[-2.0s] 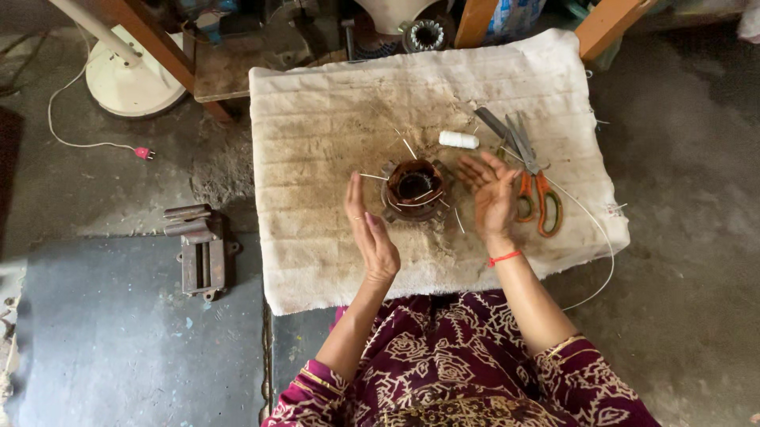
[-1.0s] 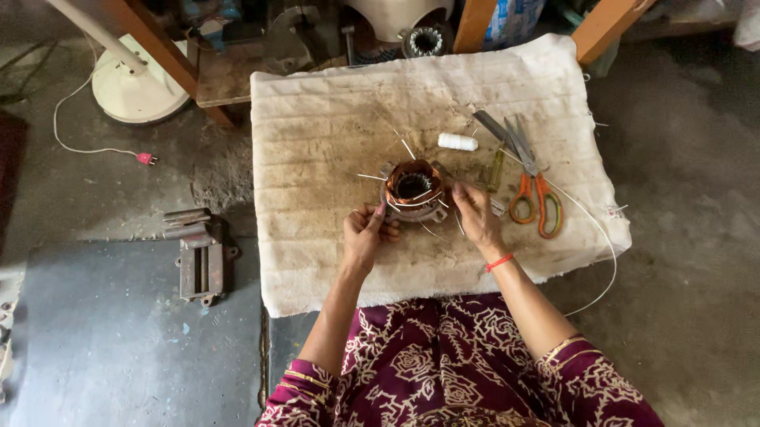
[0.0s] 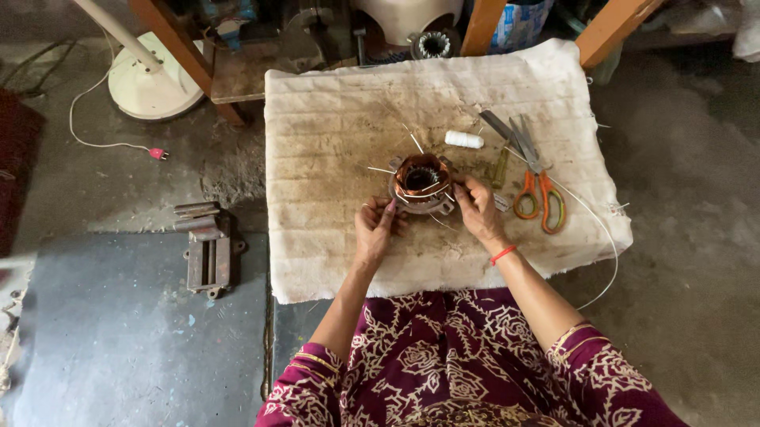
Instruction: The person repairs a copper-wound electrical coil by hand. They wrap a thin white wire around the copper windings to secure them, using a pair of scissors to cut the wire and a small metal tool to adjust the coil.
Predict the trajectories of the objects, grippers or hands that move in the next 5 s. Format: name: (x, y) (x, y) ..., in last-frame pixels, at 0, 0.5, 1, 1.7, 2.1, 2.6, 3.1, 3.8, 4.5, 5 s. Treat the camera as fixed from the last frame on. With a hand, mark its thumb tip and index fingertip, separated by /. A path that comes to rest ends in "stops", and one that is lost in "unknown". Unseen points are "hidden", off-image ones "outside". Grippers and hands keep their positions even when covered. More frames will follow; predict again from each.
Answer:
left hand: (394, 197)/(396, 199) (419, 213)/(416, 216) (364, 222)/(365, 205) (392, 165)/(406, 159) (400, 176)/(406, 168) (409, 190)/(405, 173) (407, 193)/(405, 176) (408, 188)/(404, 173) (411, 182)/(413, 174) (410, 181)/(415, 172)
right hand: (451, 181)/(443, 175) (429, 158)/(419, 158) (541, 194)/(540, 185) (420, 226)/(471, 188) (412, 224)/(460, 173) (412, 216)/(451, 170) (414, 215)/(447, 175) (410, 224)/(445, 152) (411, 219)/(432, 156) (415, 218)/(426, 161)

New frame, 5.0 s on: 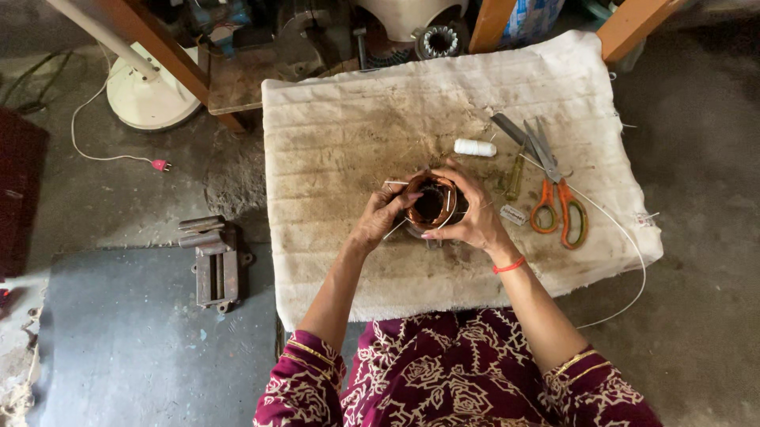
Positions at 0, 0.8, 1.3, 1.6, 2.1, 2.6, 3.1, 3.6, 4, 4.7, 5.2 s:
left hand: (418, 194)/(423, 182) (417, 193)/(424, 178) (417, 193)/(424, 178) (417, 190)/(424, 179) (426, 196)/(429, 178) (424, 202)/(427, 186) (417, 204)/(426, 186) (411, 204)/(420, 190) (412, 207)/(419, 198) (419, 200)/(425, 181) (424, 193)/(427, 179)
right hand: (424, 234)/(434, 173) (419, 238)/(441, 169) (420, 236)/(437, 174) (422, 238)/(443, 170) (543, 223)/(602, 164) (438, 245)/(440, 217) (445, 238)/(437, 218) (456, 221)/(439, 215) (460, 217)/(458, 218) (466, 225)/(447, 201) (440, 187)/(443, 176)

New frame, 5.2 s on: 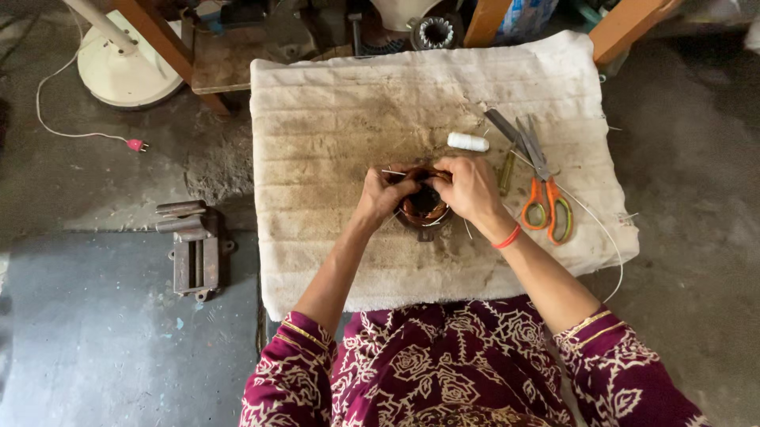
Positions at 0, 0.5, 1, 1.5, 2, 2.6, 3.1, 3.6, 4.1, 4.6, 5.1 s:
left hand: (415, 185)/(418, 171) (419, 176)/(423, 159) (349, 189)/(342, 168) (354, 186)/(337, 154) (367, 190)/(338, 160) (311, 212)/(301, 185) (387, 178)/(375, 164) (387, 174)/(380, 162) (401, 188)/(386, 165) (413, 184)/(411, 151) (406, 182)/(419, 151)
right hand: (432, 180)/(435, 169) (433, 176)/(443, 154) (483, 239)/(496, 247) (493, 247)/(495, 232) (497, 248)/(497, 235) (493, 249)/(493, 232) stops

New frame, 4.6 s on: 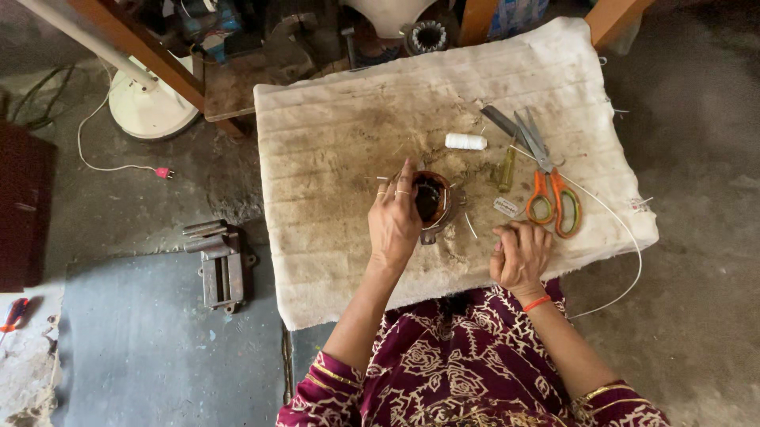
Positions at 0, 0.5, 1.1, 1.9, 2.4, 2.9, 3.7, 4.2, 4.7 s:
copper-wound motor stator coil: (425, 202) (425, 202) (422, 201) (415, 177) (406, 172) (406, 172) (402, 171) stops
left hand: (412, 189)/(406, 158) (407, 187)/(417, 156) (443, 225)/(440, 175) (430, 177)/(406, 119) (407, 186)/(396, 122) (410, 185)/(398, 120) (400, 188)/(390, 124) (400, 186)/(393, 123) (403, 179)/(375, 119)
right hand: (498, 246)/(497, 228) (498, 243)/(497, 227) (495, 243)/(498, 228) (496, 245)/(496, 227) (487, 224)/(493, 214) (429, 154)/(424, 145) (437, 151)/(429, 143) (455, 140)/(456, 139) (463, 191)/(466, 189)

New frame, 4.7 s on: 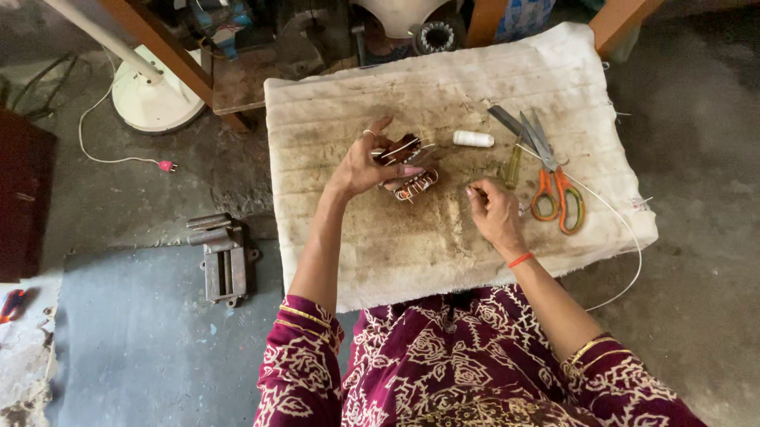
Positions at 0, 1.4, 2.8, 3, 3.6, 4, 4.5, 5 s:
copper-wound motor stator coil: (406, 167) (410, 176) (405, 168) (405, 169) (406, 165) (419, 161) (423, 170) (422, 168)
left hand: (412, 174)/(385, 116) (425, 211)/(402, 219) (412, 203)/(390, 195) (398, 196)/(390, 194) (412, 200)/(389, 190) (418, 205)/(397, 197) (425, 207)/(399, 193) (402, 195)/(397, 186)
right hand: (468, 188)/(472, 187) (475, 195)/(479, 194) (426, 180)/(438, 162) (382, 194)/(439, 143) (379, 182)/(440, 137) (403, 171)/(445, 130) (419, 164)/(453, 133) (417, 163)/(443, 138)

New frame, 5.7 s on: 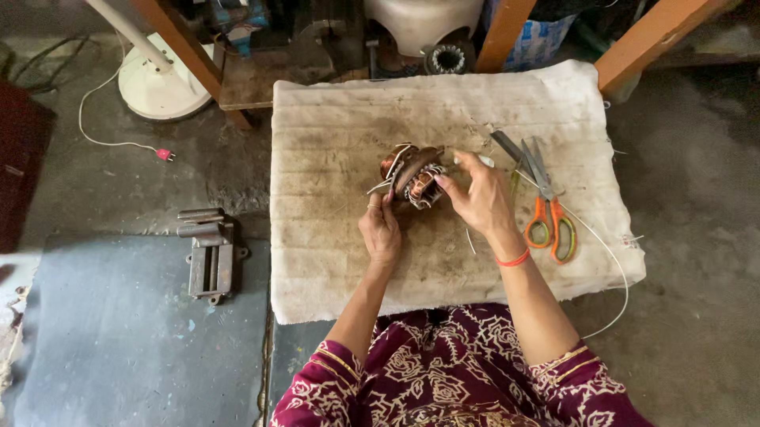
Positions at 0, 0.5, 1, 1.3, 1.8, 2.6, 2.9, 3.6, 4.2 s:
copper-wound motor stator coil: (412, 176) (412, 175) (436, 189) (432, 187) stops
left hand: (384, 195)/(385, 202) (392, 198)/(395, 197) (405, 210)/(406, 209) (405, 208)/(405, 207) (407, 203)/(405, 206) (412, 206)/(397, 198) (421, 212)/(394, 208) (430, 202)/(408, 185) (415, 201)/(411, 181)
right hand: (436, 175)/(457, 149) (415, 154)/(408, 144) (449, 176)/(446, 182) (436, 198)/(434, 179) (439, 195)/(433, 172) (441, 168)/(443, 175) stops

